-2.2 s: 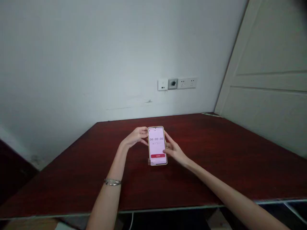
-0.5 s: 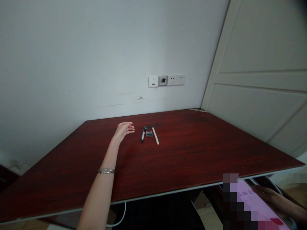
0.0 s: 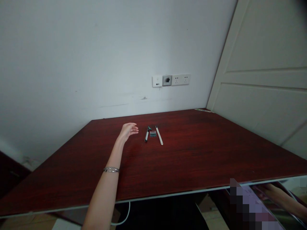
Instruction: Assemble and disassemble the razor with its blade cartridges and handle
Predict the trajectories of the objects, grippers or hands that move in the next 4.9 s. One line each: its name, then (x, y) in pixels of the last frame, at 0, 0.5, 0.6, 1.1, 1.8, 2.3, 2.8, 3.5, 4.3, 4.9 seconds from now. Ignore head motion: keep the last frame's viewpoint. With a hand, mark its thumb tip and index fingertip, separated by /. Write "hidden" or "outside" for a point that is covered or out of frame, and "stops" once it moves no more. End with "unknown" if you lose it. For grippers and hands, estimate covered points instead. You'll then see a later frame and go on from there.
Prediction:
silver and black razor handle: (147, 135) (147, 135) (147, 135) (147, 135) (147, 135) (146, 136) (146, 135) (145, 117) (150, 118) (151, 120)
green and black razor cartridge: (149, 128) (149, 128) (149, 128) (149, 128) (149, 128) (149, 128) (148, 127) (145, 107) (150, 109) (151, 109)
left hand: (135, 126)/(136, 125) (137, 124)/(137, 124) (137, 124)/(137, 125) (134, 124)/(135, 128) (147, 131)/(144, 133) (148, 136)/(146, 136) (147, 136)/(145, 136) (146, 118)/(145, 119) (151, 119)/(150, 120) (143, 114)/(142, 117)

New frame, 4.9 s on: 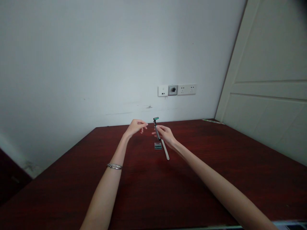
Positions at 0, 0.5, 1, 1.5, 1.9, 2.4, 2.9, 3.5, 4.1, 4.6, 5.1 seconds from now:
silver and black razor handle: (157, 131) (157, 133) (158, 134) (158, 137) (158, 143) (158, 144) (159, 145) (159, 146) (161, 141) stops
green and black razor cartridge: (156, 119) (155, 121) (156, 123) (156, 127) (153, 132) (154, 133) (154, 134) (153, 136) hidden hidden hidden
left hand: (148, 124)/(147, 127) (148, 125)/(148, 127) (148, 123)/(150, 125) (145, 129)/(148, 131) (145, 130)/(150, 132) (151, 130)/(160, 131) (150, 130)/(158, 129) (152, 131)/(159, 130) (149, 136)/(151, 130) (147, 144)/(153, 135) (149, 138)/(150, 133)
right hand: (156, 127)/(155, 128) (155, 129)/(153, 129) (158, 127)/(154, 131) (157, 129)/(155, 135) (155, 133)/(154, 140) (155, 134)/(156, 141) (155, 134)/(156, 141) (155, 135)/(156, 142) (157, 133)/(159, 136) stops

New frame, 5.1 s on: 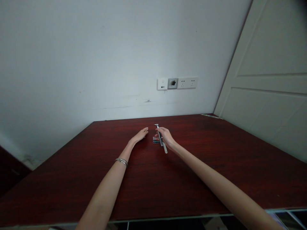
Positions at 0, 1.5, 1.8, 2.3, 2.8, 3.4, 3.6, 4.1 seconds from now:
silver and black razor handle: (159, 135) (154, 133) stops
white toothbrush: (165, 146) (165, 146) (164, 143) (166, 143) (171, 132) (172, 125) (168, 127) (166, 128)
left hand: (148, 131)/(149, 127) (156, 133)/(156, 134) (156, 132)/(155, 133) stops
right hand: (157, 129)/(156, 130) (162, 132)/(160, 132) (161, 137)/(163, 138) (163, 138)/(164, 136) (166, 126)/(164, 125) (166, 122)/(164, 119) (163, 125)/(160, 121) (163, 125)/(160, 121)

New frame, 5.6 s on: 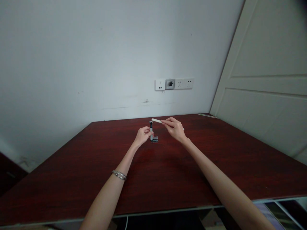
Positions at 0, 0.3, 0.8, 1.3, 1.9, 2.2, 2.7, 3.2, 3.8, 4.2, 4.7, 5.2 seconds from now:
white toothbrush: (166, 124) (166, 124) (165, 125) (166, 124) (167, 124) (167, 124) (165, 125) (168, 123) (159, 134) (163, 131) (164, 130) (163, 128)
right hand: (164, 124)/(160, 120) (163, 124)/(160, 120) (163, 125)/(159, 121) (163, 124)/(159, 120) (163, 124)/(159, 120) (163, 124)/(159, 120) (163, 124)/(160, 120) (166, 122)/(162, 119) (159, 131)/(155, 125) (160, 130)/(157, 124) (163, 129)/(159, 123) (160, 128)/(156, 124)

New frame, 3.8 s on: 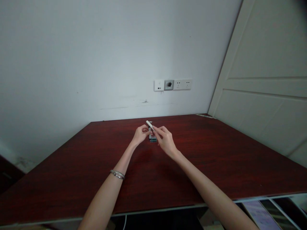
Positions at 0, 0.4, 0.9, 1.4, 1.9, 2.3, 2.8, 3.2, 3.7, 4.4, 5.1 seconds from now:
white toothbrush: (157, 134) (161, 131) (162, 130) (161, 128) (162, 127) (160, 128) (164, 119) (163, 121) (163, 120) (164, 122) (163, 124)
right hand: (157, 131)/(153, 125) (158, 130)/(155, 124) (161, 129)/(157, 123) (158, 128)/(154, 124) (158, 127)/(154, 123) (158, 127)/(154, 122) (162, 119)/(156, 116) (160, 122)/(154, 120) (161, 121)/(154, 119) (161, 122)/(155, 120) (159, 124)/(154, 122)

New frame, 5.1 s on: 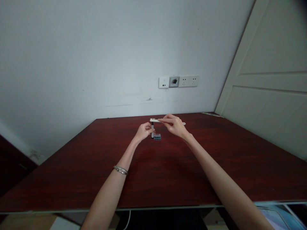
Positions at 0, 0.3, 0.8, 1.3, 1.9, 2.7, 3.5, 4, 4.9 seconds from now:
white toothbrush: (167, 121) (168, 120) (170, 120) (175, 130) (173, 132) (171, 142) stops
right hand: (164, 122)/(158, 120) (165, 121)/(159, 118) (166, 119)/(163, 115) (170, 128)/(170, 128) (171, 130)/(169, 131) (167, 137)/(168, 138) (160, 135)/(159, 135) (159, 137)/(158, 137) (159, 137)/(158, 137)

